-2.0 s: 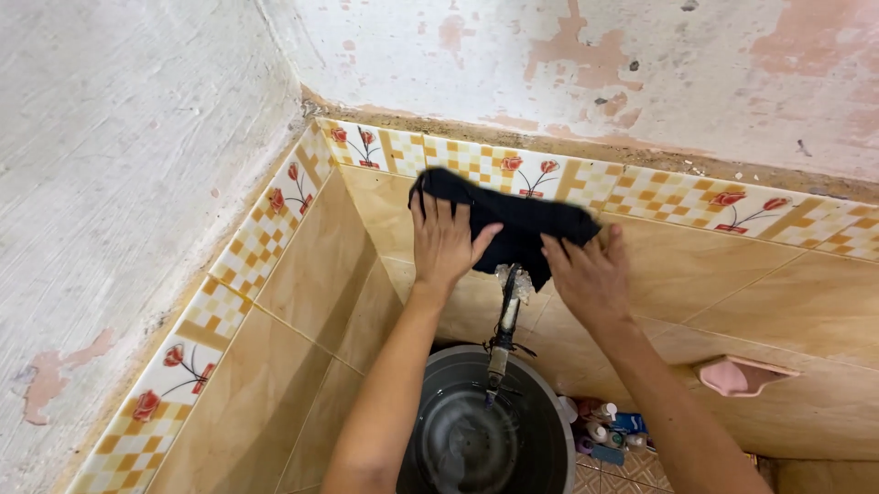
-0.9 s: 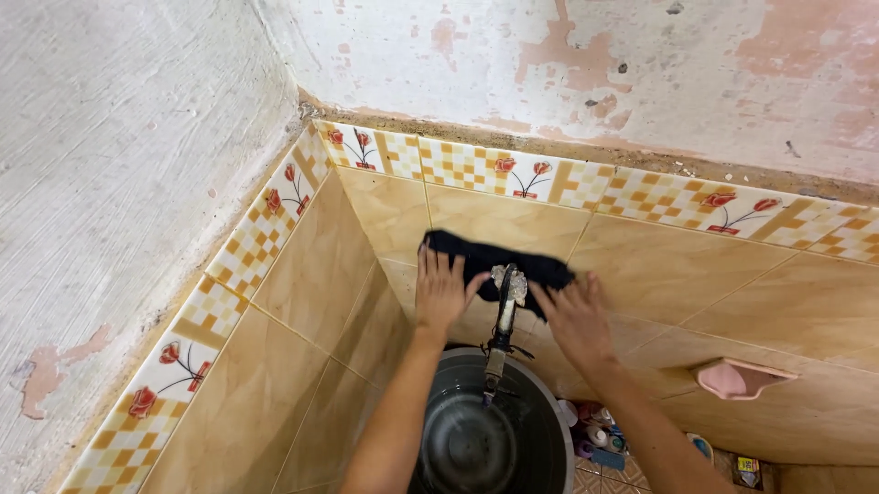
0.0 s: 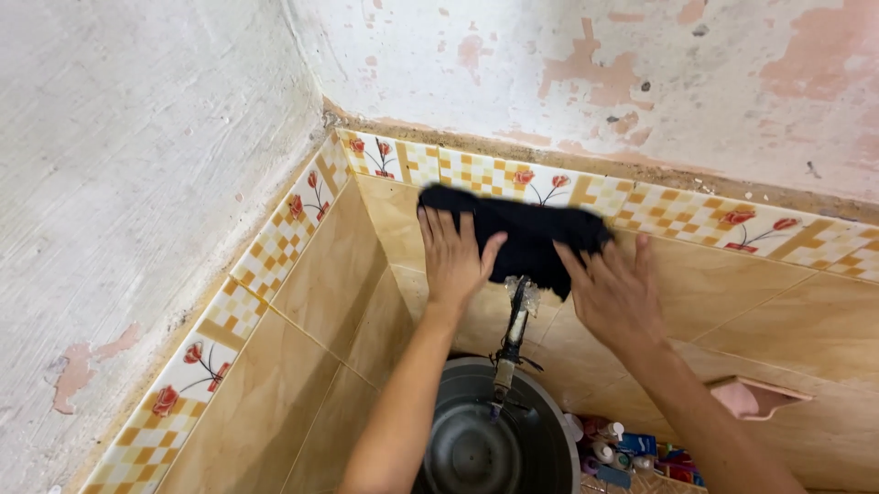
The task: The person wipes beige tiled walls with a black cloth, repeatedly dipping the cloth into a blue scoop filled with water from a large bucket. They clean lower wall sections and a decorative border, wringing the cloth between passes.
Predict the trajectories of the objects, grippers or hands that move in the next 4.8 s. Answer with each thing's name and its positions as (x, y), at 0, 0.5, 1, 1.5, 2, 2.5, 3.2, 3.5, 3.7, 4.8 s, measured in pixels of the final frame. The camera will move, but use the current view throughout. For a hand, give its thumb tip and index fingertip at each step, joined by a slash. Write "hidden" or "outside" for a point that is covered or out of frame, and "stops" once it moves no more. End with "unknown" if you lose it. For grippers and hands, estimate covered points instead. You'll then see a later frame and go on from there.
black cloth: (515, 233) (454, 202) (566, 225) (773, 290) (772, 275) (659, 322) (740, 276) (669, 306) (682, 325) outside
left hand: (502, 241)/(466, 206) (443, 211)/(397, 174) (543, 231)/(516, 181) (755, 298)/(716, 247) (747, 280)/(710, 229) (647, 336)/(615, 300) (714, 273)/(676, 224) (658, 310)/(628, 273) (672, 341)/(644, 303) outside
right hand: (582, 271)/(558, 244) (493, 230)/(474, 194) (639, 272)/(628, 239) (855, 326)/(850, 293) (795, 312)/(848, 269) (699, 357)/(704, 329) (789, 295)/(818, 256) (694, 332)/(691, 307) (705, 353)/(703, 331) outside

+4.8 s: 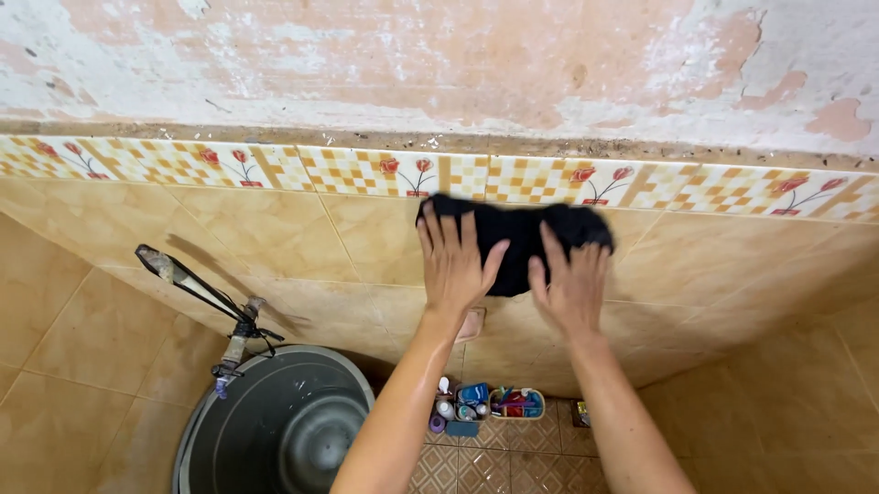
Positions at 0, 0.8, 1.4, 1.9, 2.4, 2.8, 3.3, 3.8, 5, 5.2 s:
black cloth: (514, 239) (539, 250) (554, 276) (594, 217) (582, 224) (572, 276) (583, 221) (548, 288) (655, 283) (647, 295)
left hand: (506, 245)/(468, 207) (517, 250)/(486, 214) (530, 283)/(511, 254) (547, 219)/(522, 178) (546, 225)/(522, 187) (547, 280)/(528, 251) (553, 223)/(533, 180) (528, 296)/(517, 273) (634, 284)/(620, 253) (623, 295)/(609, 266)
right hand: (533, 260)/(541, 224) (573, 263)/(599, 222) (571, 298)/(592, 267) (628, 222)/(651, 180) (624, 238)/(637, 207) (604, 290)/(619, 263) (613, 228)/(655, 188) (571, 290)/(585, 281) (705, 279)/(701, 277) (681, 296)/(702, 287)

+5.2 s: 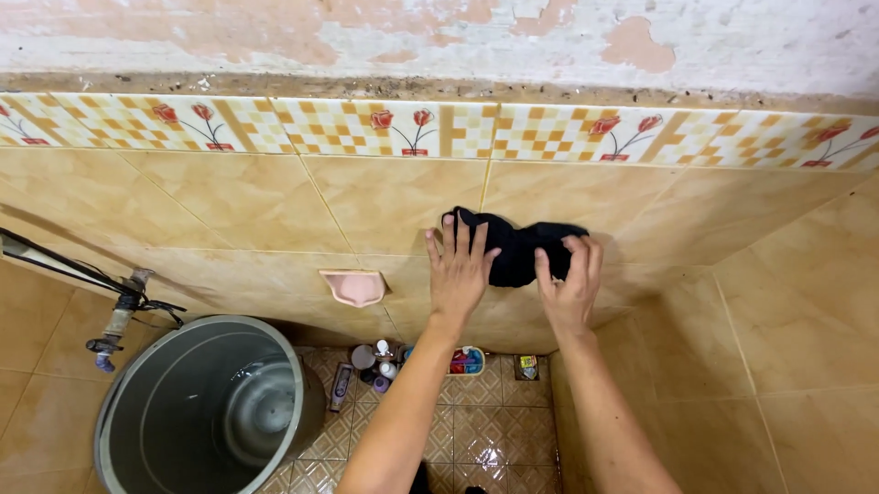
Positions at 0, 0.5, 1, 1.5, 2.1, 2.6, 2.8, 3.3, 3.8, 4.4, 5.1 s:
black cloth: (516, 250) (544, 194) (575, 228) (587, 231) (656, 190) (623, 243) (715, 174) (634, 262) (699, 204) (593, 193) (442, 250)
left hand: (499, 250)/(484, 221) (525, 197)/(507, 151) (541, 241)/(536, 198) (553, 248)/(557, 201) (617, 196)/(607, 140) (589, 247)/(596, 210) (656, 187)/(672, 123) (594, 265)/(610, 238) (659, 212)/(663, 167) (534, 192)/(551, 145) (394, 260)/(408, 232)
right hand: (544, 249)/(563, 239) (587, 175)/(610, 164) (618, 218)/(639, 207) (623, 230)/(634, 215) (725, 146)/(767, 135) (680, 228)/(695, 221) (817, 146)/(846, 132) (680, 259)/(694, 250) (773, 184)/(800, 172) (661, 158)/(673, 148) (482, 239)/(482, 233)

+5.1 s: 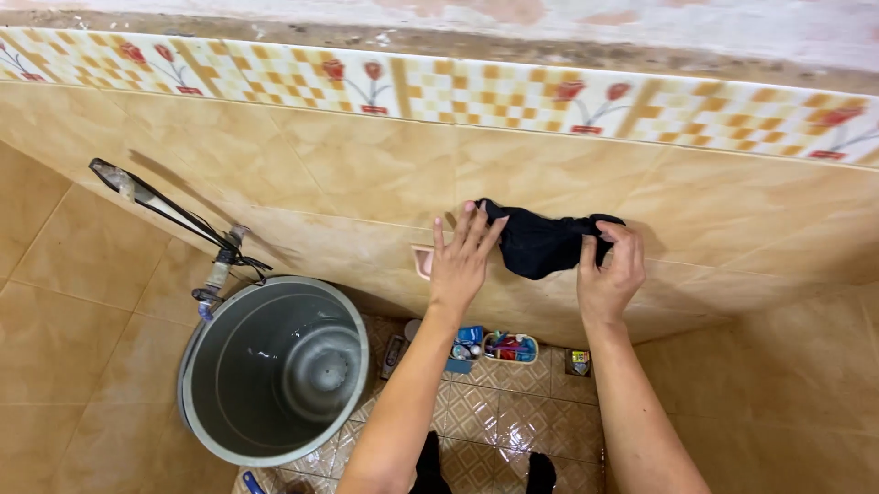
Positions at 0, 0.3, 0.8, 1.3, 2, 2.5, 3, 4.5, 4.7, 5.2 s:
black cloth: (544, 240) (504, 256) (515, 312) (507, 314) (506, 342) (524, 303) (525, 251) (517, 236) (513, 277) (566, 242)
left hand: (485, 244)/(505, 217) (489, 262)/(474, 233) (491, 314)/(486, 305) (482, 320)/(482, 311) (485, 334)/(482, 332) (497, 294)/(485, 285) (519, 264)/(512, 238) (514, 247)/(503, 221) (508, 284)/(501, 266) (543, 257)/(545, 237)
right hand: (593, 233)/(600, 227) (539, 250)/(551, 238) (557, 315)/(566, 295) (532, 328)/(536, 318) (532, 341)/(541, 334) (555, 298)/(561, 297) (531, 247)/(551, 232) (518, 256)/(526, 240) (516, 290)/(520, 275) (591, 213)/(641, 225)

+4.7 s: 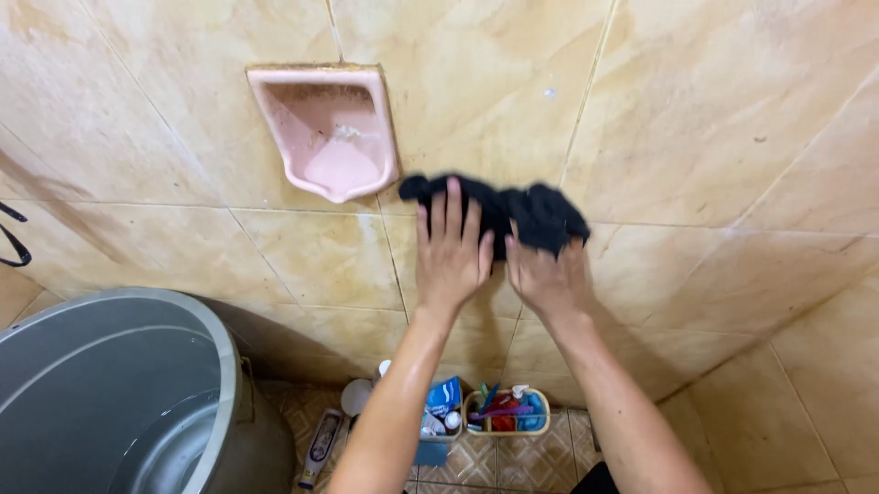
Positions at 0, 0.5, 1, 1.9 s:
black cloth: (499, 215) (595, 66) (568, 221) (614, 120)
left hand: (491, 234)/(476, 199) (555, 92)/(554, 9) (544, 238)/(546, 194) (581, 129)/(579, 63)
right hand: (507, 238)/(510, 207) (633, 17)/outside (593, 232)/(621, 231) (637, 126)/(706, 63)

